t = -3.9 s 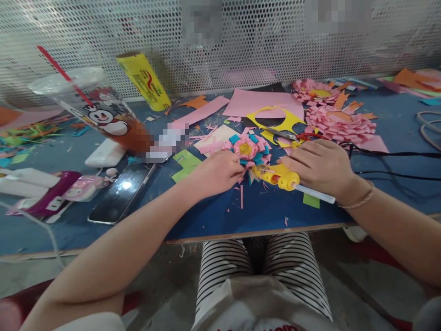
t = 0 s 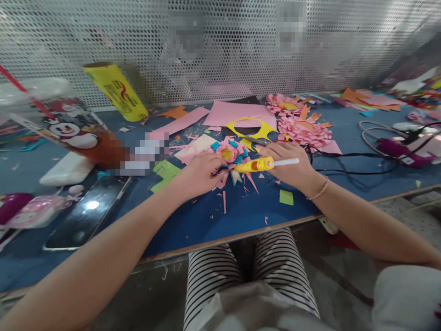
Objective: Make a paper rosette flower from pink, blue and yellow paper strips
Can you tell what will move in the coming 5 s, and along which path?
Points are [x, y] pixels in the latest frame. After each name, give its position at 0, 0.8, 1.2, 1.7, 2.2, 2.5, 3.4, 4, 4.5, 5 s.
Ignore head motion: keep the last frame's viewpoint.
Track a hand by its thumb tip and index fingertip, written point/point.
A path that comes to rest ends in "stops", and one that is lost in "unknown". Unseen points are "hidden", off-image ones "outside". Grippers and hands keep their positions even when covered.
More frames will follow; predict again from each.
yellow hot glue gun: [258, 165] [256, 166] [255, 163] [253, 167] [253, 167] [252, 168] [260, 158] [266, 149] [272, 143] [276, 138]
left hand: [225, 174]/[228, 169] [224, 175]/[227, 178] [223, 176]/[226, 180] [222, 177]/[223, 185] [222, 177]/[223, 184] [222, 178]/[223, 182] [225, 182]/[235, 171] [229, 181]/[234, 172] [213, 175]/[211, 174] [218, 175]/[213, 171]
right hand: [263, 159]/[261, 157] [264, 159]/[263, 157] [262, 160]/[260, 155] [261, 164]/[258, 157] [263, 162]/[258, 156] [263, 162]/[257, 157] [268, 156]/[269, 152] [270, 152]/[272, 142] [274, 150]/[280, 141] [275, 146]/[283, 136]

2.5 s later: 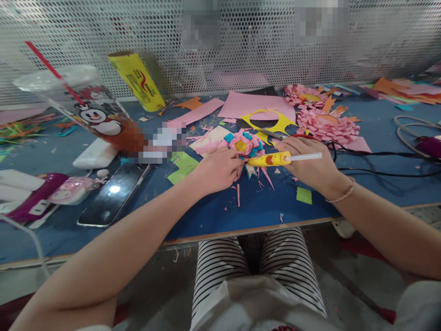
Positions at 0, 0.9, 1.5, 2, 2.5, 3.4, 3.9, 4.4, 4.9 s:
yellow hot glue gun: [273, 160] [282, 150] [289, 140] [295, 135] [299, 129] [358, 120] [377, 124] stops
pink and blue paper rosette with yellow center: [241, 146] [242, 146] [242, 145] [241, 148] [242, 148] [243, 147] [228, 128] [211, 98] [221, 108]
left hand: [237, 169]/[238, 174] [240, 174]/[251, 164] [244, 174]/[249, 164] [228, 166]/[226, 165] [233, 166]/[228, 162] [230, 156]/[225, 141] [220, 143]/[205, 120] [213, 126]/[167, 93] [228, 135]/[217, 123]
right hand: [282, 155]/[275, 149] [287, 149]/[288, 145] [290, 145]/[293, 134] [293, 144]/[301, 134] [295, 140]/[305, 128] [353, 124]/[361, 114] [250, 129]/[260, 146] [234, 148]/[236, 141] [242, 141]/[244, 139]

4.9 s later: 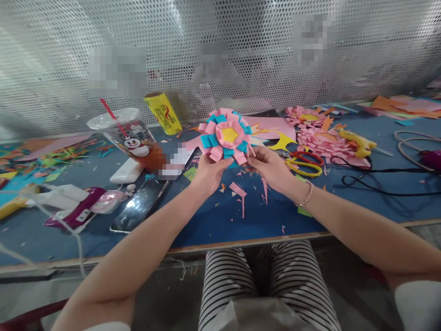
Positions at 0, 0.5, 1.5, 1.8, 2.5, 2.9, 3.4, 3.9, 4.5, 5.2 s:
left hand: [234, 156]/[226, 146] [224, 149]/[218, 146] [218, 146]/[215, 145] [218, 146]/[214, 148] [219, 146]/[214, 146] [219, 146]/[215, 142] [220, 147]/[216, 143] [220, 146]/[215, 142] [217, 146]/[216, 139] [220, 151]/[219, 143]
right hand: [246, 159]/[248, 158] [253, 154]/[255, 153] [257, 153]/[260, 153] [258, 150]/[260, 153] [259, 151]/[261, 154] [259, 148]/[256, 151] [260, 149]/[264, 153] [261, 149]/[264, 149] [257, 157]/[257, 151] [261, 150]/[266, 143]

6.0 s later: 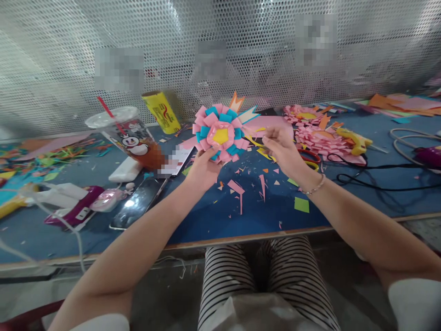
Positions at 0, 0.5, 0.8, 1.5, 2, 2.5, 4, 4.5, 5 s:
pink and blue paper rosette with yellow center: [220, 135] [228, 142] [233, 145] [240, 148] [236, 145] [232, 166] [229, 163] stops
left hand: [220, 146]/[216, 145] [224, 148]/[219, 143] [230, 153]/[223, 147] [238, 159]/[230, 148] [233, 155]/[227, 150] [226, 161]/[223, 155] [231, 185]/[236, 188] [236, 185]/[231, 186] [231, 182]/[232, 184]
right hand: [261, 140]/[265, 133] [257, 145]/[257, 142] unknown

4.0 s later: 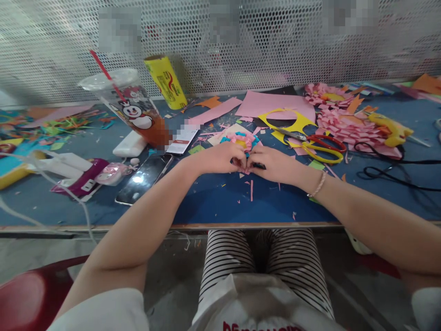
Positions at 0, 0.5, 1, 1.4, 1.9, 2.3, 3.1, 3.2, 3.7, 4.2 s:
left hand: [241, 169]/[245, 173] [246, 168]/[241, 170] [242, 165]/[242, 167] stops
right hand: [249, 170]/[248, 170] [251, 168]/[250, 168] [250, 168]/[254, 163] stops

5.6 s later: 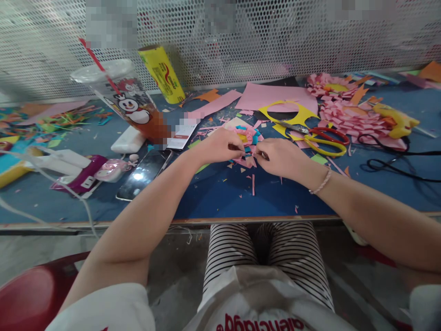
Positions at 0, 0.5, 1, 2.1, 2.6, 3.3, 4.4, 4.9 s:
right hand: [259, 155]/[260, 159] [257, 159]/[257, 157] [257, 157]/[254, 159] [261, 154]/[262, 156] [258, 157]/[260, 159] [254, 160]/[255, 165] [248, 162]/[251, 160] [251, 161]/[252, 161]

